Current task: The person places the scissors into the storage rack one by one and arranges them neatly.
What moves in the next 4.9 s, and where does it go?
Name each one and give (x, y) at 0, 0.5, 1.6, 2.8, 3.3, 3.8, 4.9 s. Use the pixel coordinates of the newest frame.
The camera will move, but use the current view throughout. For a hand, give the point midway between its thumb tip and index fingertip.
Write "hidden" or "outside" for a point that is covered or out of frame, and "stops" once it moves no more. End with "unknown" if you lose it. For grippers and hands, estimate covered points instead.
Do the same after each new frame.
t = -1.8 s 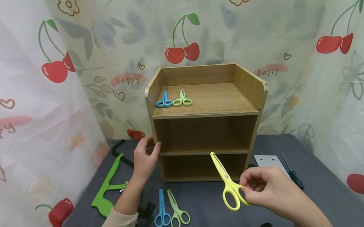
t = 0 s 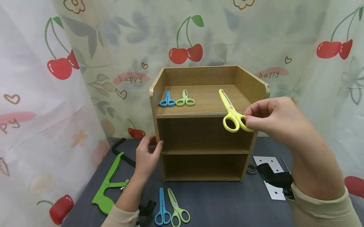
yellow scissors: (232, 112) (220, 95) (206, 96) (204, 99) stops
right hand: (243, 121) (230, 102) (211, 100) (210, 102) (210, 109) (212, 127) (201, 170)

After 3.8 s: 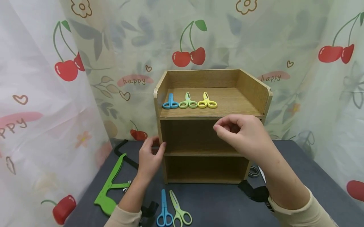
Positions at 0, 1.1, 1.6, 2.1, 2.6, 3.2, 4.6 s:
light green scissors: (179, 210) (179, 210) (179, 210) (179, 210) (179, 210) (178, 211) (184, 205)
right hand: (215, 129) (204, 172) (194, 178) (186, 189) (182, 202) (183, 208) (194, 204)

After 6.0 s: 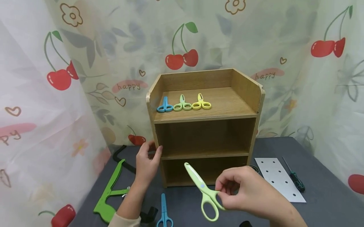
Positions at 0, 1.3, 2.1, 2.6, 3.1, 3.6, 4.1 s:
light green scissors: (206, 192) (229, 129) (227, 94) (221, 93) (217, 99) stops
right hand: (217, 193) (240, 135) (235, 100) (228, 97) (225, 102) stops

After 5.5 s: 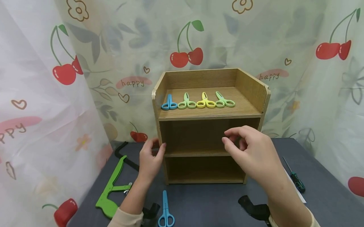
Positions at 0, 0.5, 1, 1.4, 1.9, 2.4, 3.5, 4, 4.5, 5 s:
blue scissors: (166, 211) (166, 211) (166, 211) (166, 211) (166, 211) (166, 211) (164, 211) (166, 208) (168, 205) (172, 202)
right hand: (223, 138) (217, 159) (206, 173) (188, 184) (174, 197) (171, 204) (174, 215) (175, 213) (177, 208) (183, 206)

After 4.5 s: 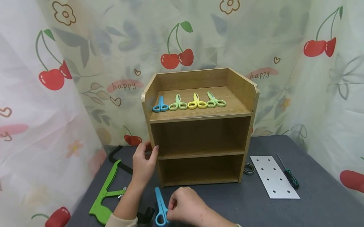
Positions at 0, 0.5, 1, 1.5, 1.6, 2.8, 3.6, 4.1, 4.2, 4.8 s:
blue scissors: (162, 208) (166, 205) (174, 198) (187, 187) (191, 184) (230, 117) (230, 104) (227, 97) (227, 98) (224, 97)
right hand: (171, 212) (177, 208) (186, 202) (199, 193) (203, 191) (238, 124) (240, 107) (233, 95) (232, 94) (225, 97)

